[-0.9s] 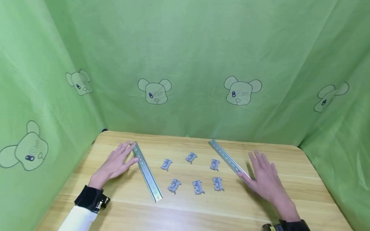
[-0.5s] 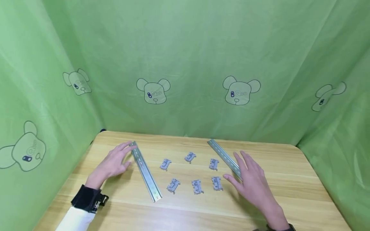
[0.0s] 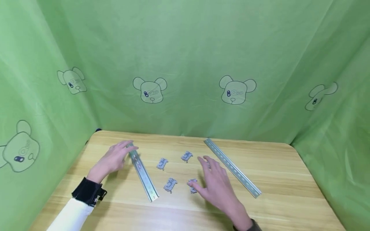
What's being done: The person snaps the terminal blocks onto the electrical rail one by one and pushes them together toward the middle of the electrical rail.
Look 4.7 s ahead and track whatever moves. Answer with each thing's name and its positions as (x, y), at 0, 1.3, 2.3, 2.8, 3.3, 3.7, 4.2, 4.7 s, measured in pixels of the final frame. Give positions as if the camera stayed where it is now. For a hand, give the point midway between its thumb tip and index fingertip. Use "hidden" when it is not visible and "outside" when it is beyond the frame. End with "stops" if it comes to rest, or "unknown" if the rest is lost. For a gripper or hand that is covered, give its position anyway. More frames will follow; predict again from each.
silver metal DIN rail: (143, 173) (141, 172) (140, 171) (137, 182) (145, 197) (156, 204) (171, 207) (181, 205)
left hand: (139, 155) (144, 154) (140, 157) (133, 169) (134, 184) (143, 195) (158, 200) (166, 201)
right hand: (202, 168) (155, 186) (157, 188) (160, 198) (164, 212) (177, 217) (195, 218) (214, 208)

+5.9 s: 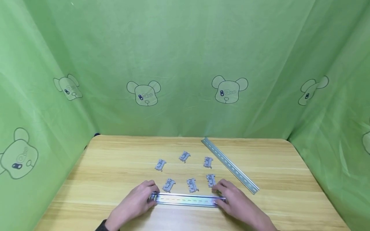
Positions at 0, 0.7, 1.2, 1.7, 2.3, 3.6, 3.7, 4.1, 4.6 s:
gray terminal block: (211, 180) (210, 181) (214, 182) (228, 188) (230, 199) (217, 200) (214, 200) (206, 199) (194, 198)
right hand: (221, 193) (217, 179) (221, 180) (234, 186) (237, 196) (225, 199) (223, 199) (214, 198) (203, 197)

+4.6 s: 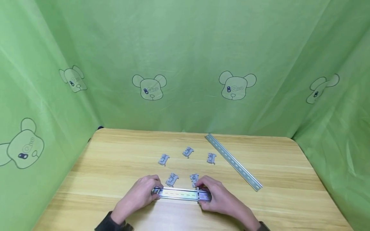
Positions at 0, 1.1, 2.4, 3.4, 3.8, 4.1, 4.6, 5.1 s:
gray terminal block: (198, 194) (185, 193) stops
gray terminal block: (194, 180) (194, 180) (194, 180) (195, 180) (206, 181) (216, 186) (231, 195) (233, 199)
right hand: (206, 193) (192, 192) (202, 178) (201, 179) (211, 179) (223, 184) (239, 194) (242, 198)

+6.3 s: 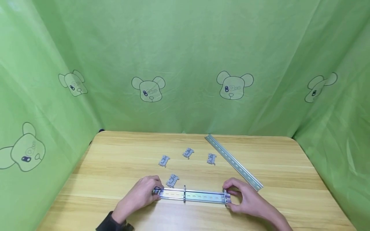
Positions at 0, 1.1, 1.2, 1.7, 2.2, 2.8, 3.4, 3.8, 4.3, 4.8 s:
gray terminal block: (225, 196) (202, 196) (200, 196) (193, 195) (189, 195) stops
right hand: (233, 196) (210, 194) (208, 194) (201, 193) (197, 192) (196, 193) (210, 166) (216, 158) stops

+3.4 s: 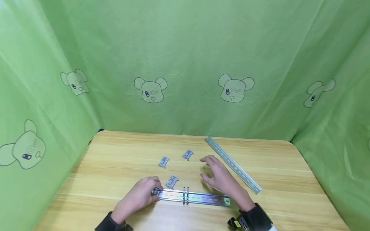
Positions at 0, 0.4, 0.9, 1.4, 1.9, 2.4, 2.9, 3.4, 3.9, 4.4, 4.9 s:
gray terminal block: (210, 161) (209, 162) (210, 162) (209, 165) (213, 175) (227, 188) (232, 198) (231, 199) (230, 199) (222, 198) (212, 197)
right hand: (209, 167) (216, 160) (217, 159) (216, 162) (221, 174) (235, 187) (241, 197) (239, 198) (238, 198) (230, 197) (221, 196)

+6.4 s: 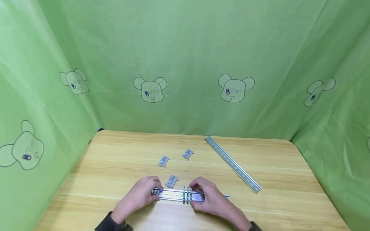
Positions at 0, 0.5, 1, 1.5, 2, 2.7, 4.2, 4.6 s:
right hand: (199, 194) (196, 192) (192, 193) (190, 194) (192, 194) (193, 195) (216, 197) (220, 197)

